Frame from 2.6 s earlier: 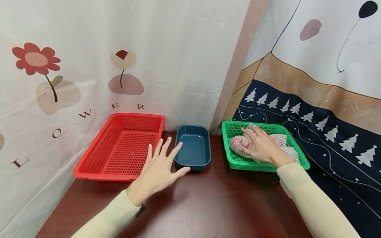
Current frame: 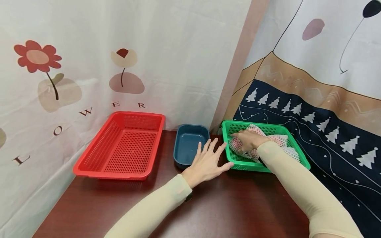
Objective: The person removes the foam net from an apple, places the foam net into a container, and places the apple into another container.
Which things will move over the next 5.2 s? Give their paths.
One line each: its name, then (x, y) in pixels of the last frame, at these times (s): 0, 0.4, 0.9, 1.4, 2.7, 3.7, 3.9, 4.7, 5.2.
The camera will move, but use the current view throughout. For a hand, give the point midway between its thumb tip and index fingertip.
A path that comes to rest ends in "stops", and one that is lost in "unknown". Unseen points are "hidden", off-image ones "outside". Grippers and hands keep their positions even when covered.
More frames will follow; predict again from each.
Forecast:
red apple: (238, 144) (238, 144) (238, 144) (236, 144) (236, 144) (237, 140) (238, 139) (238, 136) (234, 136)
white foam net: (238, 145) (238, 145) (238, 145) (237, 146) (237, 146) (237, 141) (238, 139) (237, 136) (234, 136)
right hand: (229, 144) (230, 146) (232, 147) (233, 148) (231, 145) (230, 140) (230, 138) (232, 136) (228, 137)

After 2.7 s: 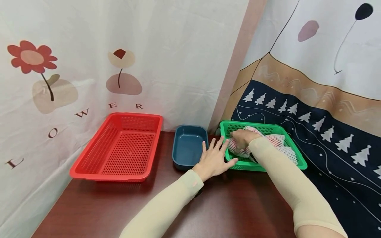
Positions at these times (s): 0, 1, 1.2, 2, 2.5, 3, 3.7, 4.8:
red apple: (235, 144) (235, 140) (236, 139) (236, 135) (233, 136) (229, 139) (218, 145) (210, 154)
white foam net: (235, 146) (235, 141) (236, 139) (236, 136) (233, 136) (228, 139) (217, 145) (208, 154)
left hand: (228, 149) (228, 149) (228, 149) (225, 149) (218, 147) (212, 147) (202, 146) (191, 150)
right hand: (229, 145) (228, 140) (229, 138) (231, 136) (226, 137) (222, 138) (211, 144) (201, 154)

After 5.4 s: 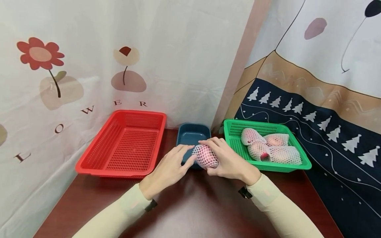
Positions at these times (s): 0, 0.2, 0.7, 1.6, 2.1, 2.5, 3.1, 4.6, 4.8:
red apple: (206, 157) (205, 157) (202, 160) (201, 164) (199, 163) (196, 162) (195, 160) (193, 160) (192, 160)
white foam net: (205, 157) (204, 157) (201, 160) stops
left hand: (190, 153) (188, 155) (182, 157) (186, 160) stops
right hand: (197, 156) (196, 157) (193, 161) (191, 165) (191, 164) (191, 164) (191, 160) stops

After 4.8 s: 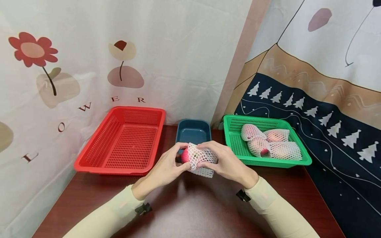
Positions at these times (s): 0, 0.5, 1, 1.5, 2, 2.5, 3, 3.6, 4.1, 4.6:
red apple: (192, 157) (191, 157) (190, 157) (188, 156) (187, 156) (185, 157) (183, 157) (182, 160) stops
white foam net: (201, 159) (201, 160) (201, 160) (202, 161) (204, 162) (208, 161) (210, 147) (202, 132) (197, 127) (191, 126)
right hand: (193, 159) (195, 158) (196, 158) (198, 157) (201, 157) (206, 154) (207, 138) (198, 124) (192, 120) (187, 122)

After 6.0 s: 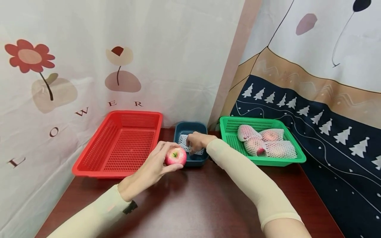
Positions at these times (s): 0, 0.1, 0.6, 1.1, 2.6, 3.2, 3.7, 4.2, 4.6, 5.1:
red apple: (176, 157) (175, 156) (170, 150) (163, 145) (153, 137) (149, 131) (147, 129) (146, 132) (144, 138) (144, 139)
left hand: (176, 157) (175, 156) (170, 150) (163, 144) (151, 135) (146, 128) (144, 126) (143, 130) (143, 136) (142, 132)
right hand: (182, 151) (183, 151) (184, 149) (183, 147) (192, 146) (199, 144) (209, 141) (222, 135) (232, 130) (238, 127)

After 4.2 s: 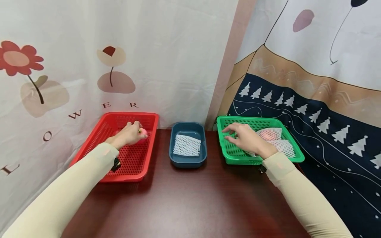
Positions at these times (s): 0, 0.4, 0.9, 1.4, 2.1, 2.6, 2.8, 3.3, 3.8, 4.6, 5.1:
red apple: (141, 134) (139, 141) stops
left hand: (138, 132) (138, 137) (138, 134) (140, 129) (160, 132) (183, 137) (193, 140) (211, 142) (221, 143) (224, 143) unknown
right hand: (219, 135) (229, 130) (235, 127) (236, 125) (236, 126) (235, 127) (235, 127) (237, 126) (235, 130) stops

